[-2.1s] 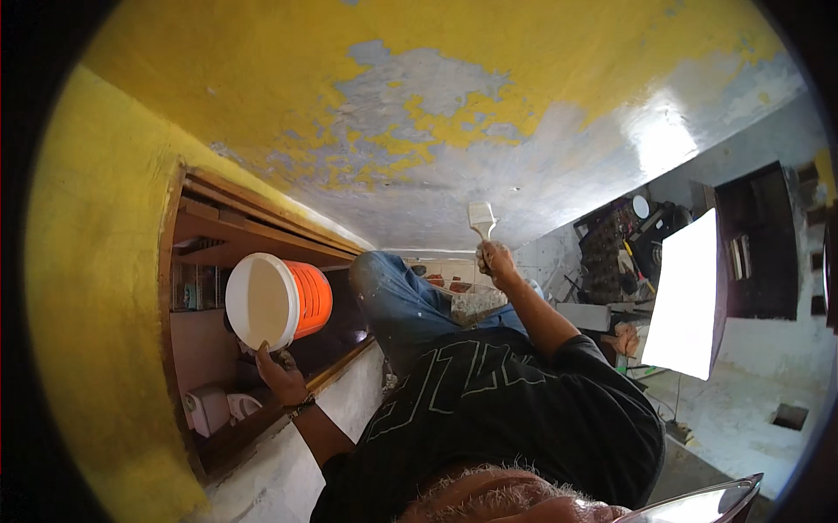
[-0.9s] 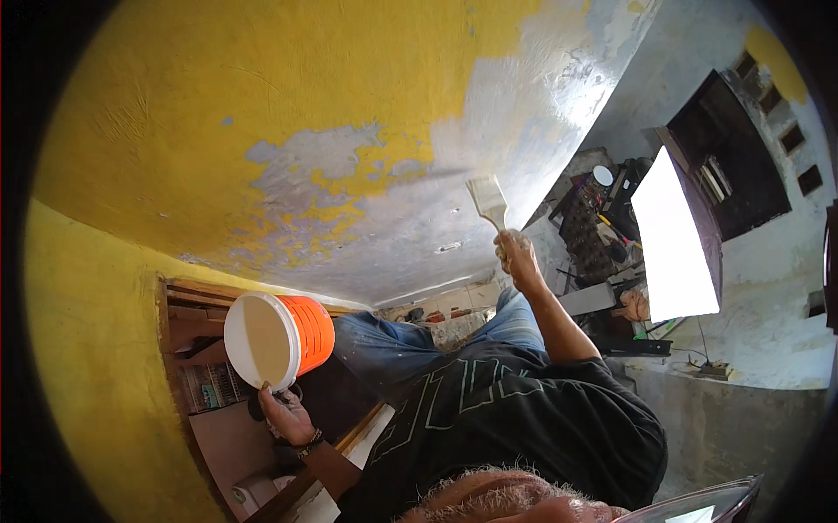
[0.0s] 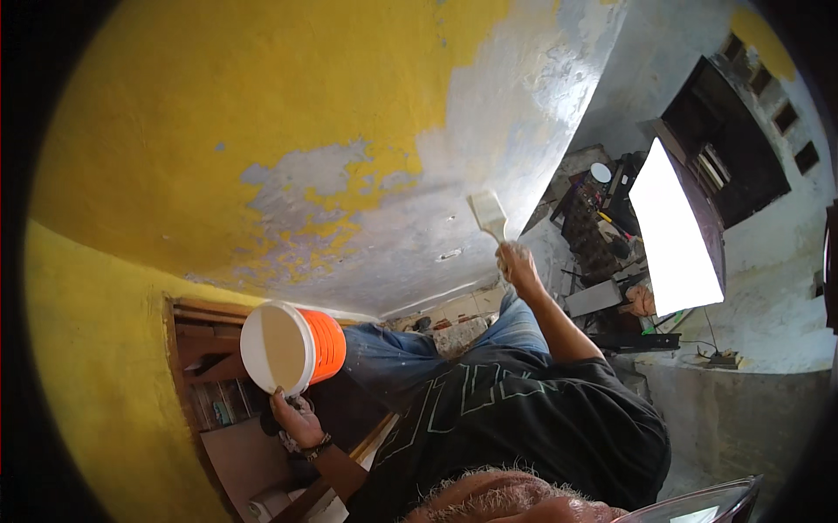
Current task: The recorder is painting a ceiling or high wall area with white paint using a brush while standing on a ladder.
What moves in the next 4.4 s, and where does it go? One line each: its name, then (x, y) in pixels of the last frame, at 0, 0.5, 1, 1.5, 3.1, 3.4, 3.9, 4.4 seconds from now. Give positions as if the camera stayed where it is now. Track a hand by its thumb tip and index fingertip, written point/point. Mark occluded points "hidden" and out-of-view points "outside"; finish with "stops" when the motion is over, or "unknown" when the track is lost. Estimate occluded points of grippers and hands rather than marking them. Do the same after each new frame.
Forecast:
wide paintbrush: (494, 224) (444, 183) (438, 182) (434, 169) (430, 156) (430, 231) (386, 163) (416, 271)
left hand: (275, 389)/(280, 385) (275, 386)/(278, 383) (278, 387)/(280, 385) (283, 381)/(284, 379) (285, 381)/(286, 378) (283, 388)/(283, 385) (284, 394)/(282, 391) (285, 402)/(284, 401)
right hand: (503, 240)/(497, 257) (454, 221)/(454, 211) (459, 210)/(450, 218) (441, 201)/(444, 201) (441, 192)/(438, 204) (437, 256)/(439, 255) (401, 197)/(397, 208) (432, 289)/(434, 293)

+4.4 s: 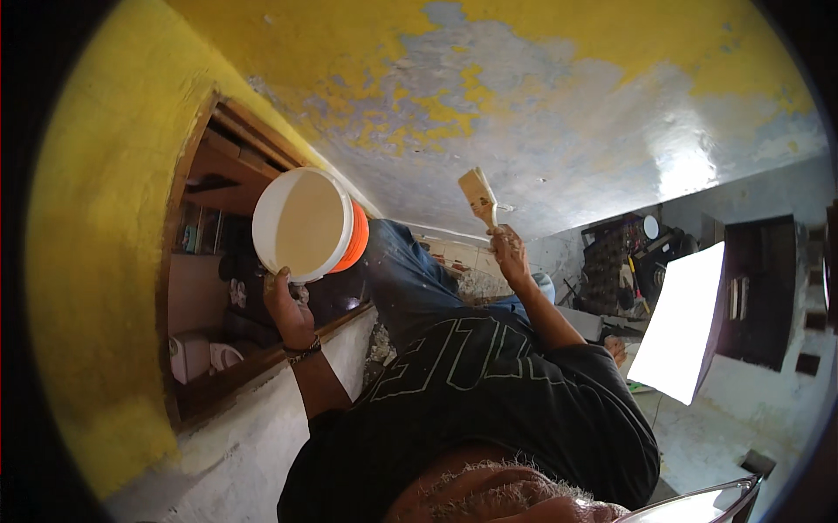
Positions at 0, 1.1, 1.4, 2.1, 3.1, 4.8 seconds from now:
orange and white paint bucket: (309, 226) (379, 190) (410, 192) hidden (421, 203) (411, 207)
wide paintbrush: (484, 207) (571, 177) (726, 92) (683, 112) (733, 144) hidden
left hand: (282, 268)/(282, 266) (332, 223)/(332, 219) (364, 219)/(361, 215) unknown
right hand: (490, 232)/(487, 236) (574, 203)/(575, 201) (718, 129)/(715, 126) (685, 154)/(675, 159) (726, 179)/(707, 176) (808, 155)/(807, 145)

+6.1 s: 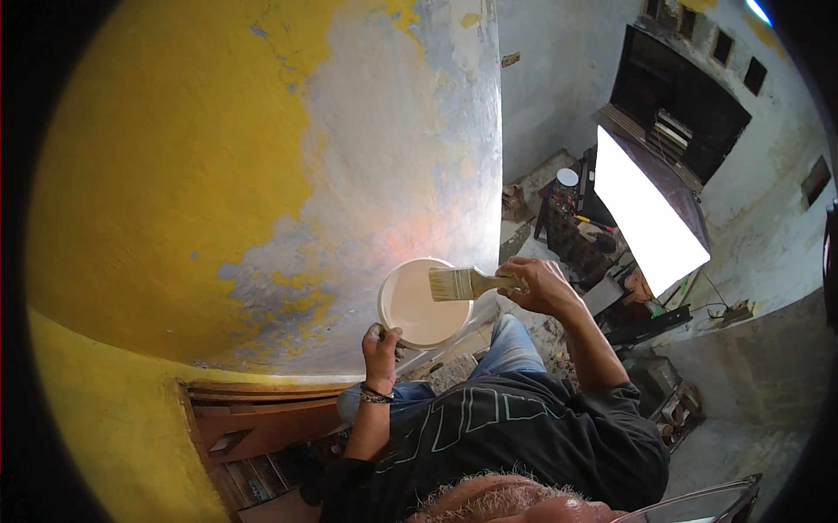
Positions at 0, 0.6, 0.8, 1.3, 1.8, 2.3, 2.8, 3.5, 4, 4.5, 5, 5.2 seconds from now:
orange and white paint bucket: (426, 303) (456, 301) (462, 304) (459, 291) (461, 293) (457, 271) (464, 243) (405, 325) (368, 352) stops
wide paintbrush: (471, 282) (481, 287) (478, 298) (488, 281) (476, 284) (494, 270) (514, 190) (484, 17) outside (508, 47) outside (532, 56)
left hand: (397, 328)/(395, 332) (432, 315)/(428, 309) (439, 319)/(434, 314) (434, 306)/(429, 304) (441, 308)/(435, 305) (428, 288)/(421, 294) (428, 255)/(422, 263) (380, 352)/(376, 354) (359, 381)/(361, 384) stops
right hand: (506, 294)/(499, 275) (501, 282)/(494, 274) (495, 292)/(488, 287) (520, 283)/(510, 272) (489, 281)/(488, 280) (522, 278)/(525, 266) (545, 208)/(548, 196) (526, 17)/(519, 9) (498, 8)/outside (532, 49)/(541, 52) outside (553, 74)/(554, 71)

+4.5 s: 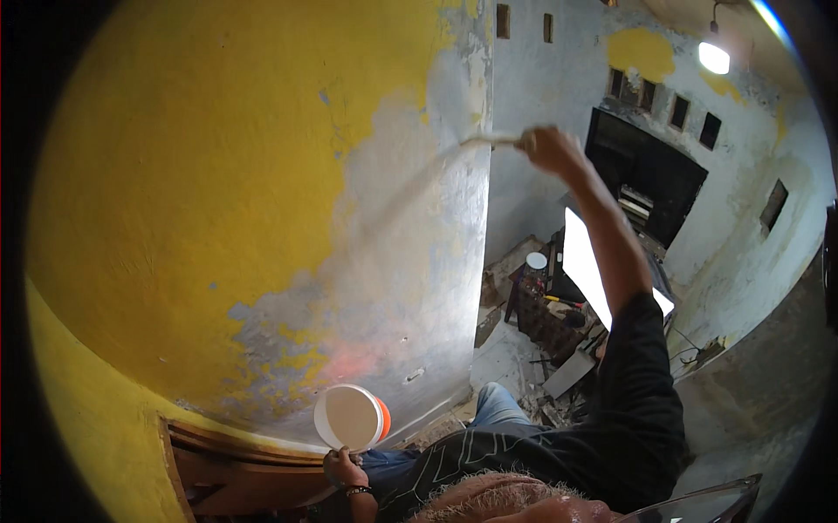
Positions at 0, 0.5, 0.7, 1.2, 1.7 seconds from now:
wide paintbrush: (498, 141) (506, 80) (516, 149) (510, 9) (524, 171)
right hand: (518, 143)/(524, 145) (526, 97)/(522, 94) (532, 164)/(533, 162) (534, 30)/(530, 13) (543, 177)/(539, 173)

